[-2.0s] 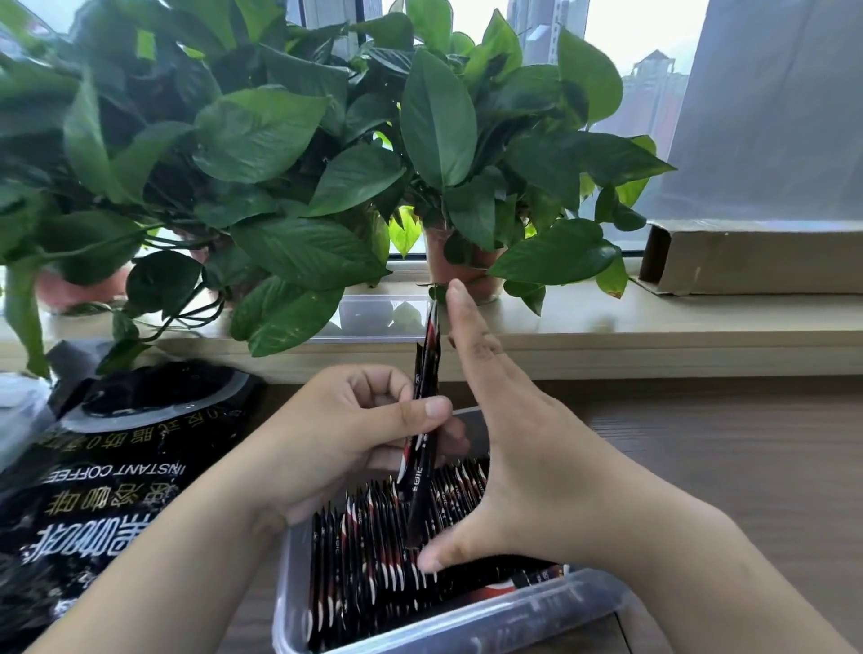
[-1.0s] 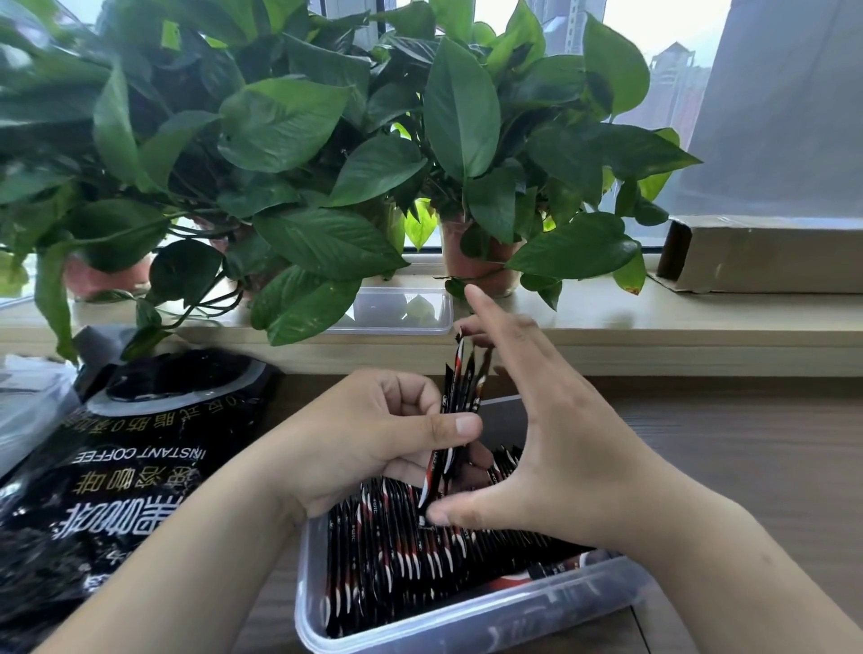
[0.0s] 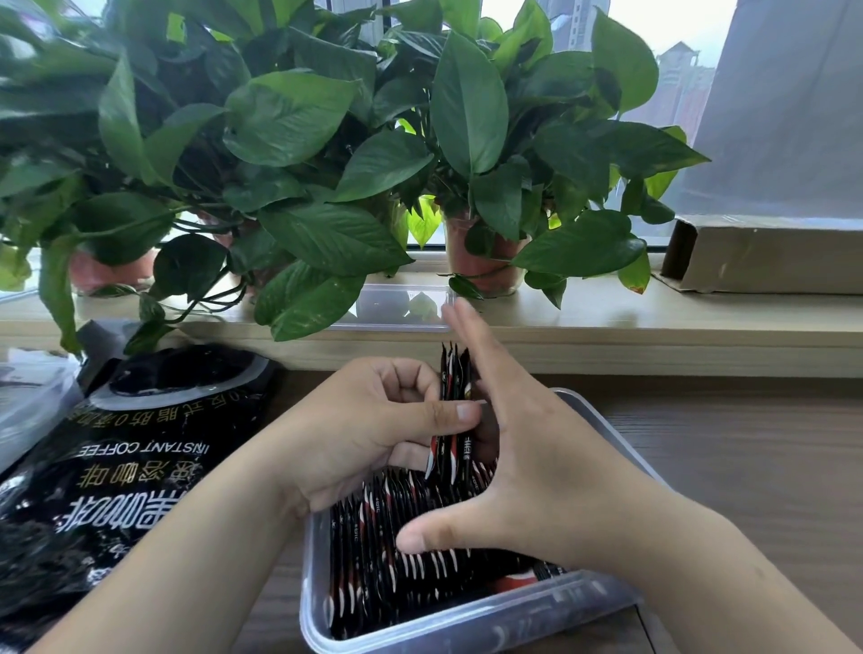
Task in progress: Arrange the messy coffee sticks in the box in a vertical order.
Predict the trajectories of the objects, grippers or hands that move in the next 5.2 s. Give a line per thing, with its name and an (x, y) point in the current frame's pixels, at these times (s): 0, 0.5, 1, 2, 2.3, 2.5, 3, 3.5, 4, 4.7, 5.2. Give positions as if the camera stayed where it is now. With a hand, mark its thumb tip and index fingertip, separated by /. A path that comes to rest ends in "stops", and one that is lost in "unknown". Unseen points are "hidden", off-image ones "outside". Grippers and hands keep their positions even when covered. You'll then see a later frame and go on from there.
bunch of black coffee sticks: (453, 411) (443, 393) (418, 370) (422, 375) (425, 379) (430, 380) (458, 396) (455, 405) (427, 376) (431, 382) (435, 387)
black and red coffee stick: hidden (468, 392) (590, 371) (576, 463) hidden hidden hidden hidden hidden hidden hidden
black and red coffee stick: hidden hidden hidden hidden hidden hidden hidden (478, 402) (583, 440) (583, 471) (598, 490)
left hand: (484, 424)/(434, 414) (470, 397)/(434, 393) (450, 366)/(406, 371) (466, 373)/(412, 380) (472, 377)/(413, 383) (477, 374)/(421, 381) (476, 392)/(440, 402) (488, 409)/(449, 411) (463, 376)/(422, 378) (465, 387)/(425, 389) (479, 393)/(430, 394)
right hand: (410, 507)/(444, 308) (472, 402)/(472, 399) (609, 369)/(612, 383) (590, 441)/(582, 443) (575, 452)/(577, 466) (533, 411)/(538, 429) (471, 423)/(465, 406) (484, 389)/(490, 408) (575, 429)/(569, 392) (588, 443)/(578, 454) (581, 444)/(590, 463)

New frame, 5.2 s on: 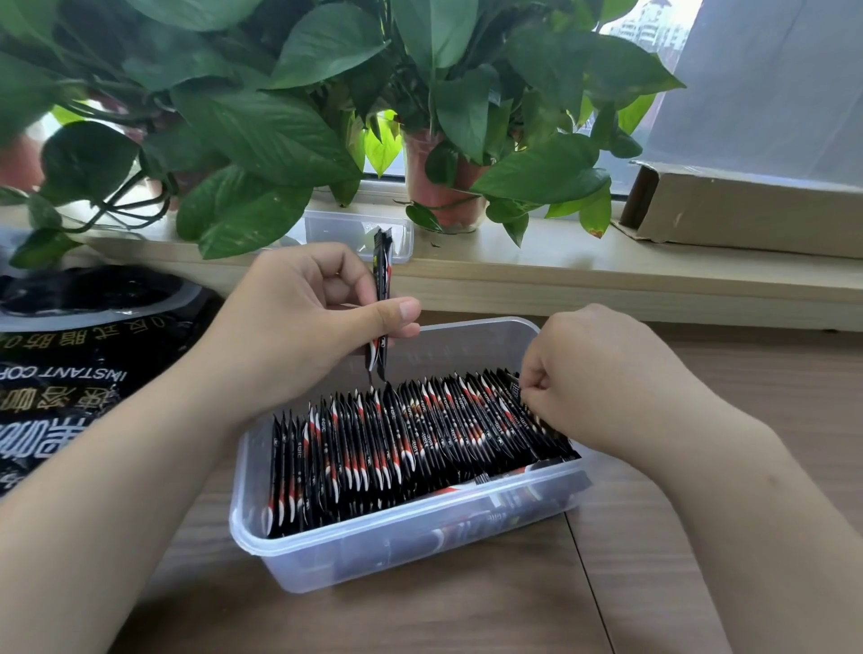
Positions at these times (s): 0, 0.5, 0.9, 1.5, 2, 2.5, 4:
bunch of black coffee sticks: (380, 306) (382, 308) (384, 311) (401, 311) (415, 314) (373, 291) (379, 302)
black and red coffee stick: hidden hidden hidden hidden hidden (539, 313) (530, 368)
left hand: (428, 312)/(375, 314) (431, 312)/(379, 315) (427, 317)/(379, 318) (425, 309)/(395, 322) (431, 314)/(410, 333) (406, 282)/(371, 298) (412, 302)/(373, 307)
right hand: (530, 374)/(537, 393) (517, 395)/(517, 404) (521, 413)/(523, 410) (402, 348)/(413, 338) (421, 344)/(416, 327) (541, 318)/(552, 334) (543, 365)/(542, 368)

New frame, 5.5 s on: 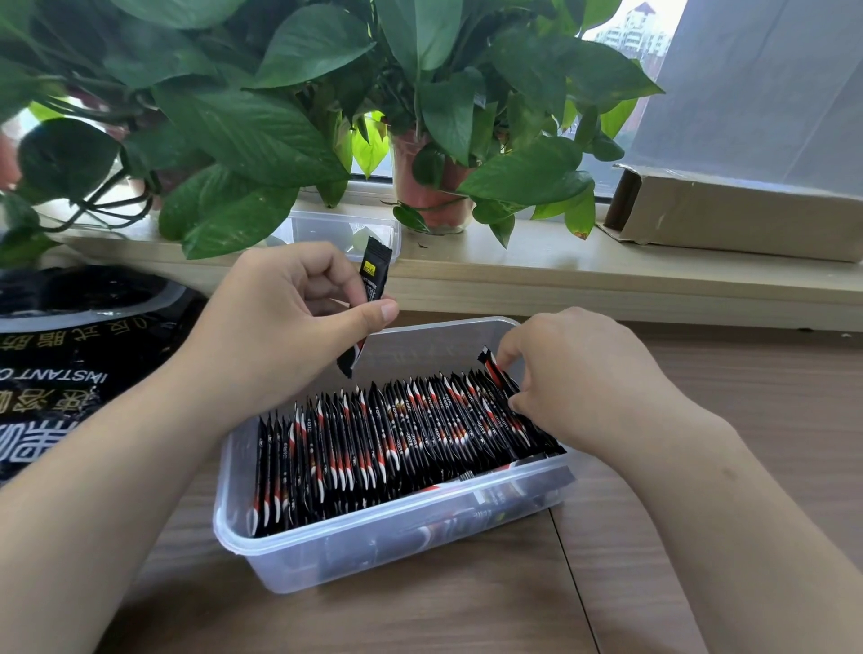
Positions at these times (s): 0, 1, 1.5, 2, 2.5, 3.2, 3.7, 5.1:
bunch of black coffee sticks: (365, 306) (362, 303) (364, 306) (363, 308) (363, 309) (379, 303) (379, 326) (383, 305)
small bunch of black coffee sticks: (467, 477) hidden hidden (421, 491) (447, 486) (489, 302) (412, 289) (394, 309)
left hand: (406, 306)/(361, 307) (394, 297)/(358, 307) (394, 303)/(359, 311) (395, 305)/(358, 312) (394, 304)/(358, 313) (419, 294)/(377, 304) (417, 317)/(373, 322) (415, 308)/(372, 295)
right hand: (515, 380)/(497, 362) (439, 442)/(418, 479) (362, 458)/(443, 476) (443, 471)/(457, 473) (467, 498)/(412, 474) (467, 272)/(458, 267) (401, 267)/(388, 286) (403, 284)/(393, 324)

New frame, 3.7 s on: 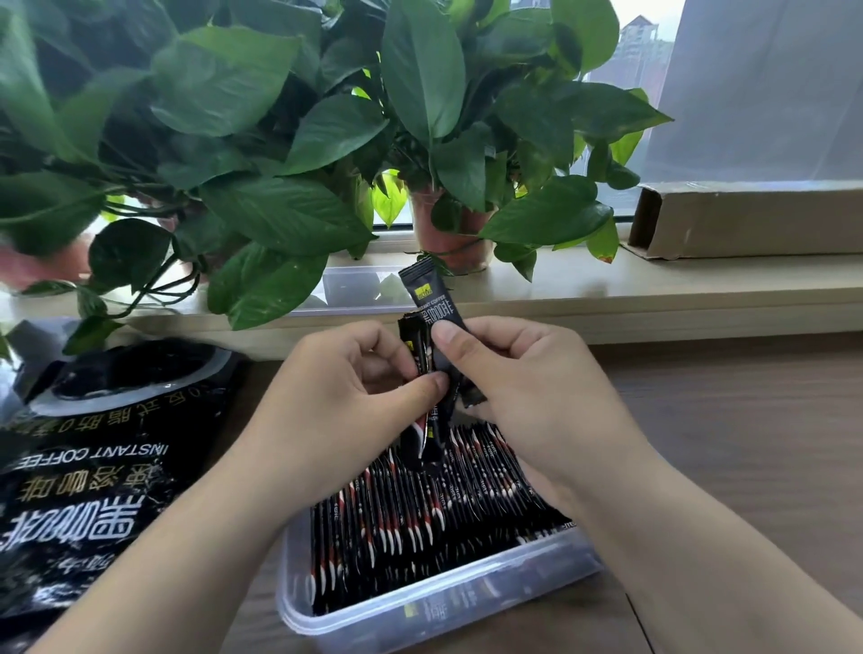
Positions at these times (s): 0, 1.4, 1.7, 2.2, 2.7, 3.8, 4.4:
bunch of black coffee sticks: (417, 384) (419, 364) (413, 370) (401, 370) (404, 369) (432, 356) (457, 376)
small bunch of black coffee sticks: (445, 344) (427, 365) hidden hidden hidden hidden hidden
left hand: (453, 372)/(410, 380) (450, 365)/(407, 354) (450, 363)/(403, 351) (427, 374)/(392, 362) (430, 373)/(394, 361) (444, 364)/(414, 366) (439, 363)/(451, 359)
right hand: (432, 326)/(422, 347) (435, 341)/(430, 380) (451, 339)/(464, 389) (527, 512)/(531, 547) (489, 563)/(598, 548) (408, 410)/(429, 380) (478, 398)/(442, 360)

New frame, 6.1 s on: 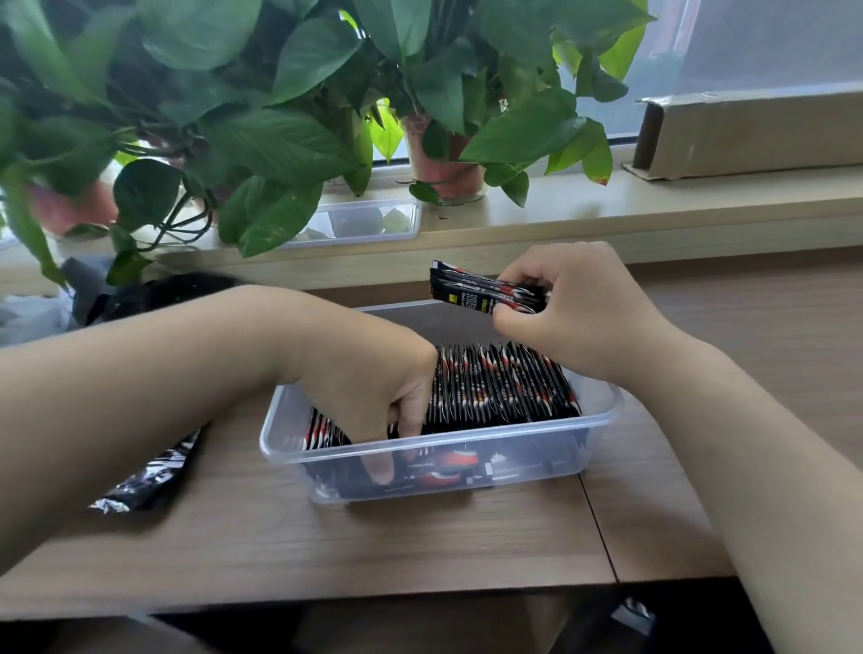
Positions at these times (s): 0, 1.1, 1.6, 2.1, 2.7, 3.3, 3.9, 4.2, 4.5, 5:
bunch of black coffee sticks: (489, 291) (492, 287) (495, 280) (496, 277) (507, 252) (503, 252) (481, 261) (418, 284) (389, 289) (386, 284)
left hand: (324, 510)/(367, 465) (512, 445)/(549, 448) unknown
right hand: (502, 307)/(499, 314) (503, 302)/(506, 309) (504, 300)/(505, 300) (506, 294)/(507, 297) (517, 272)/(511, 269) (515, 272)/(508, 269) (496, 281)/(491, 282) (441, 310)/(426, 297) (409, 308)/(393, 292) (410, 291)/(394, 261)

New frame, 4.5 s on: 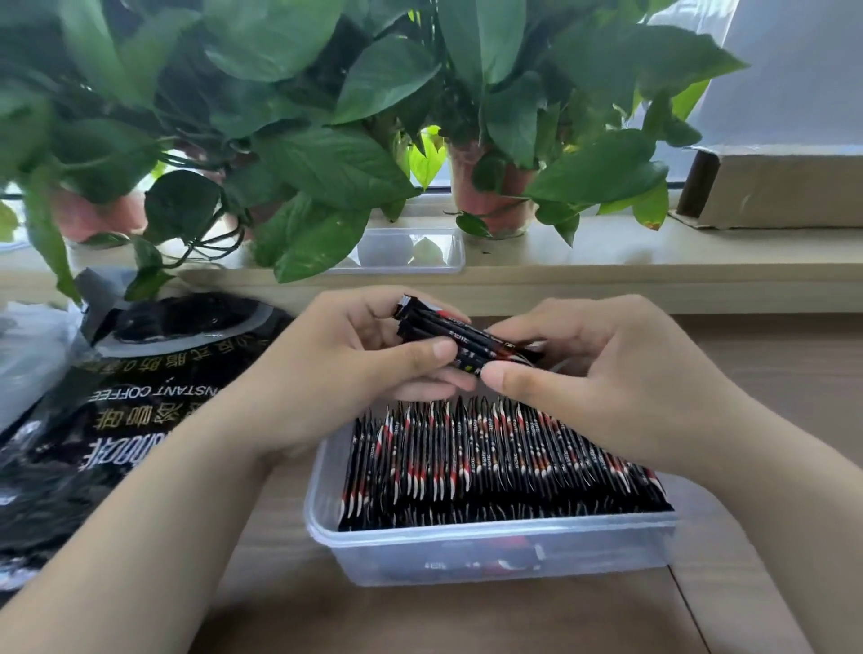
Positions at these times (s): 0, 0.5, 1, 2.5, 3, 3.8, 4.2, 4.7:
bunch of black coffee sticks: (467, 341) (463, 335) (450, 333) (448, 340) (458, 340) (500, 353) (511, 361) (514, 368)
black and red coffee stick: hidden hidden (498, 307) hidden (593, 541) stops
left hand: (447, 355)/(467, 334) (435, 342)/(447, 311) (416, 320)/(430, 292) (422, 330)/(428, 309) (425, 334)/(434, 315) (448, 339)/(437, 332) unknown
right hand: (493, 366)/(472, 345) (492, 345)/(473, 308) (548, 319)/(534, 299) unknown

